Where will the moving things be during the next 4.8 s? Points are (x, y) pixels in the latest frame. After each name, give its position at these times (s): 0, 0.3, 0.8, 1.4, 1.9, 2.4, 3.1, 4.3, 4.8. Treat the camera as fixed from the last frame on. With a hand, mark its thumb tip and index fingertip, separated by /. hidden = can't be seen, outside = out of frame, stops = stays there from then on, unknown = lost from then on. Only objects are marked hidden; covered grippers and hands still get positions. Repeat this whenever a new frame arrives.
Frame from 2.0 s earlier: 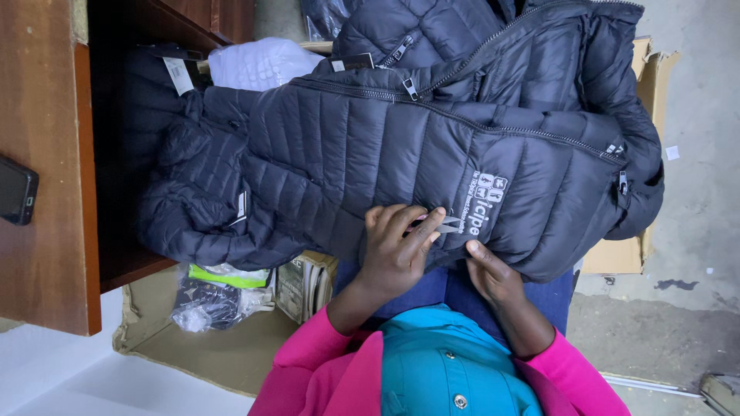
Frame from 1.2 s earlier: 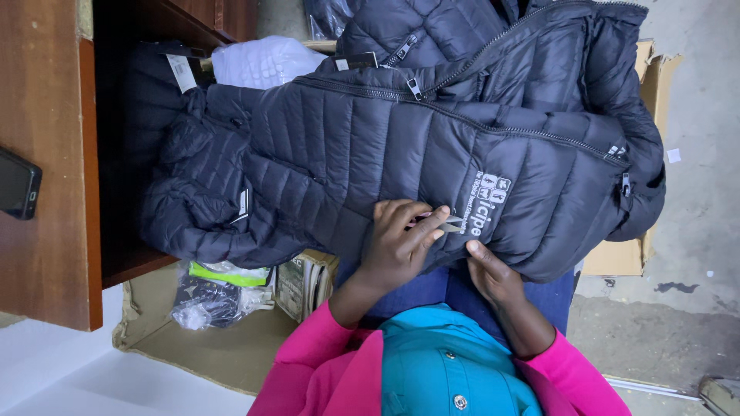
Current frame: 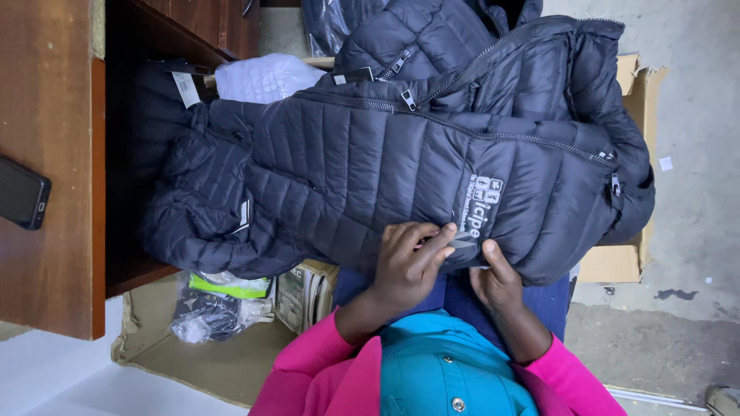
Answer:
right hand: (481, 254)/(479, 224) (495, 252)/(488, 223) (486, 239)/(476, 225) (483, 238)/(473, 223) (487, 236)/(473, 225) (481, 239)/(469, 224) stops

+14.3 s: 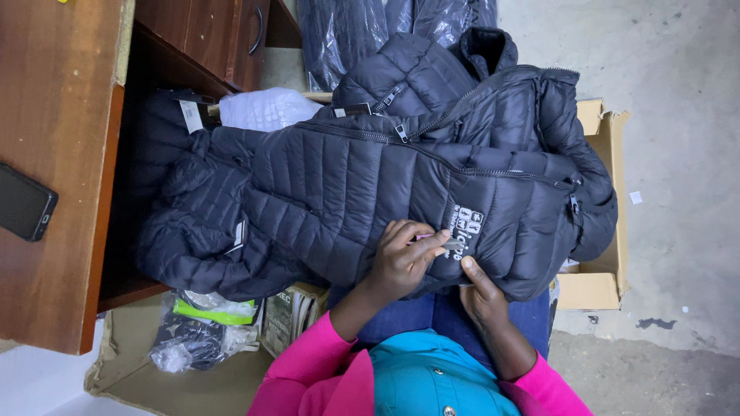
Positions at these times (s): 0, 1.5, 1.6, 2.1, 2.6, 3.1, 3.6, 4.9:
navy puffer jacket with white logo: (427, 188) (405, 192) (407, 193) (409, 212) (409, 198) stops
small metal thread snips: (446, 243) (437, 222) (443, 226) (460, 257) (427, 254) (423, 267) (426, 267) (432, 263)
left hand: (443, 255)/(451, 240) (431, 210)/(446, 214) (437, 212)/(451, 219) (456, 250)/(468, 245) (439, 272)/(433, 236) (427, 283)/(425, 260) (429, 282)/(429, 260) (429, 277)/(433, 262)
right hand: (459, 266)/(468, 242) (465, 386)/(440, 365) (547, 336)/(550, 325) (454, 318)/(449, 282) (467, 243)/(463, 231) (469, 246)/(472, 228) stops

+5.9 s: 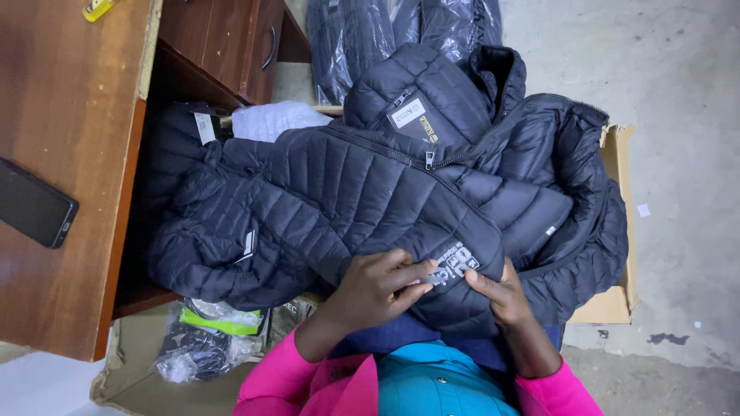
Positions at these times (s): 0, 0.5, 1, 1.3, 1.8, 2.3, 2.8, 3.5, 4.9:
small metal thread snips: (428, 280) (424, 286) (422, 285) (424, 286) (427, 286) (432, 286) (437, 299) (440, 295) (447, 290)
left hand: (432, 291)/(436, 274) (431, 297)/(437, 284) (431, 297)/(432, 287) (432, 299)/(433, 289) (431, 294)/(431, 288) (435, 293)/(438, 287) (441, 317)/(438, 295) (442, 313)/(439, 290) (444, 307)/(445, 290)

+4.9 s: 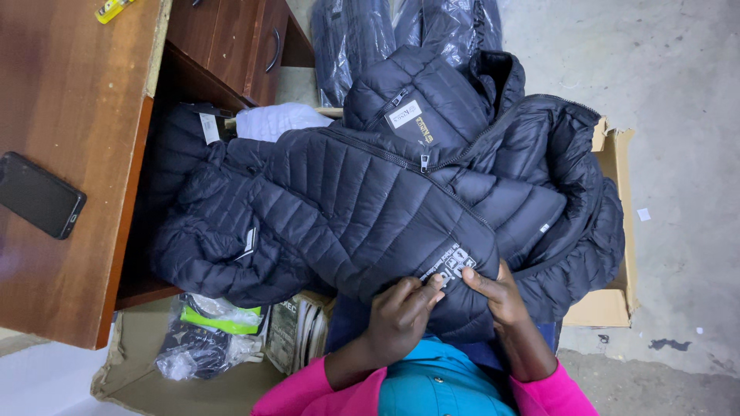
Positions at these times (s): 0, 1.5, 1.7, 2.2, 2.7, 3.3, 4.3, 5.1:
left hand: (440, 302)/(442, 284) (449, 297)/(446, 278) (448, 297)/(447, 281) (386, 240)/(377, 206) (450, 298)/(443, 267) (453, 297)/(448, 268) (447, 297)/(449, 269) (446, 297)/(448, 270)
right hand: (466, 280)/(461, 251) (479, 283)/(467, 256) (485, 281)/(477, 260) (493, 274)/(489, 276) (491, 278)/(485, 263) stops

